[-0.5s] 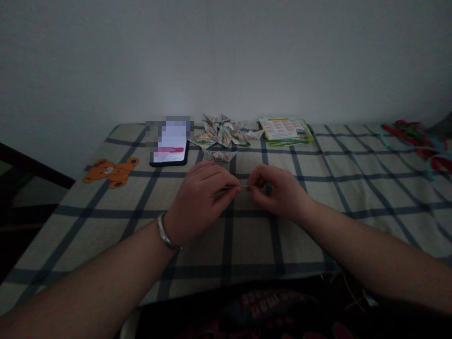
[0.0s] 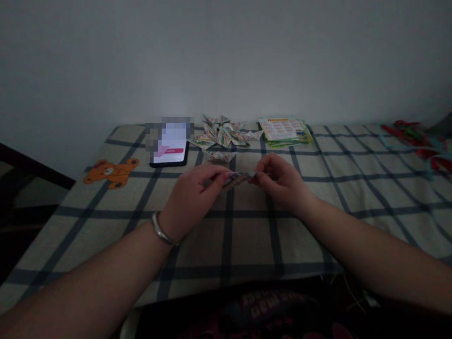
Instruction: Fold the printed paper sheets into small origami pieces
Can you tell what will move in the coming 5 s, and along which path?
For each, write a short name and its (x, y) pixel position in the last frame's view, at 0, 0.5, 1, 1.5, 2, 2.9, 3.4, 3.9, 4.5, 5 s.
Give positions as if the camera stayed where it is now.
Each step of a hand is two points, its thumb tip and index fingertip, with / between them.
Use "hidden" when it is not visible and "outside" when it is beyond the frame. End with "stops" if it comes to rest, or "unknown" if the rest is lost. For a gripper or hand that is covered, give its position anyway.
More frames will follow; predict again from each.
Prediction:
small folded printed paper: (239, 179) (237, 184) (240, 185) (241, 181) (241, 177) (241, 182) (241, 186) (245, 183) (239, 190) (237, 191)
left hand: (228, 175)/(232, 176) (230, 175)/(233, 172) (231, 177)/(238, 175) (241, 187)/(236, 175) (240, 190)/(237, 172) (239, 185)/(241, 173) (237, 187)/(243, 177) (239, 190)/(244, 174) (237, 190)/(243, 178) (234, 195)/(242, 181)
right hand: (254, 176)/(259, 175) (250, 177)/(259, 171) (245, 185)/(245, 174) (246, 184)/(245, 172) (246, 185)/(244, 170) (249, 180)/(241, 170) (254, 185)/(246, 181) (253, 184)/(245, 174) (255, 188)/(242, 186) (252, 193)/(239, 193)

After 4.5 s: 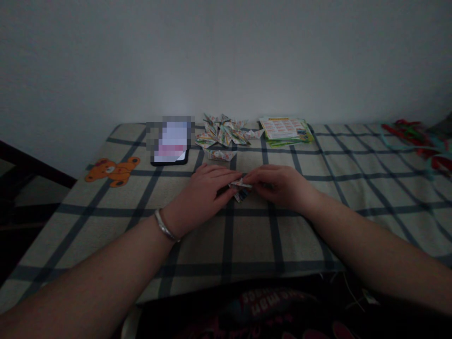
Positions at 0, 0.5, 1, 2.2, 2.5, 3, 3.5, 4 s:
left hand: (238, 189)/(244, 177) (235, 194)/(243, 179) (235, 193)/(242, 182) (226, 201)/(234, 192) (225, 204)/(236, 197) (222, 203)/(237, 200) (223, 203)/(234, 200) (227, 202)/(232, 200)
right hand: (256, 186)/(243, 185) (253, 191)/(240, 192) (252, 197)/(241, 197) (248, 197)/(243, 196) (247, 198)/(238, 187) (252, 194)/(247, 195) (254, 194)/(251, 196) (248, 195)/(246, 193)

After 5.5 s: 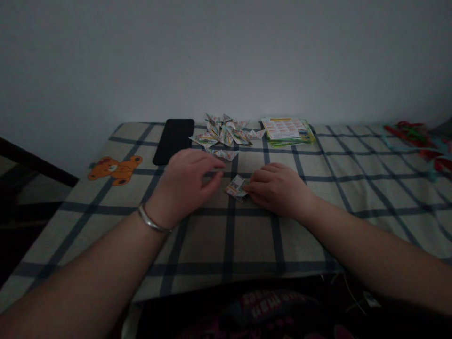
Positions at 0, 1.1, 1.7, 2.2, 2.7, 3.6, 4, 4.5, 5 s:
small folded printed paper: (237, 187) (240, 187) (242, 190) (242, 191) (243, 192) stops
left hand: (221, 173)/(223, 169) (237, 203)/(234, 196) (233, 191)/(228, 194) (234, 193)/(229, 194) (233, 193)/(228, 194) (238, 197)/(236, 198) (238, 194)/(234, 188) (237, 194)/(238, 194) (238, 194)/(241, 195)
right hand: (249, 192)/(246, 191) (251, 191)/(250, 191) (250, 190)/(246, 191) (249, 191)/(246, 191) (256, 190)/(258, 191) (250, 186)/(251, 189) (248, 182)/(250, 184) stops

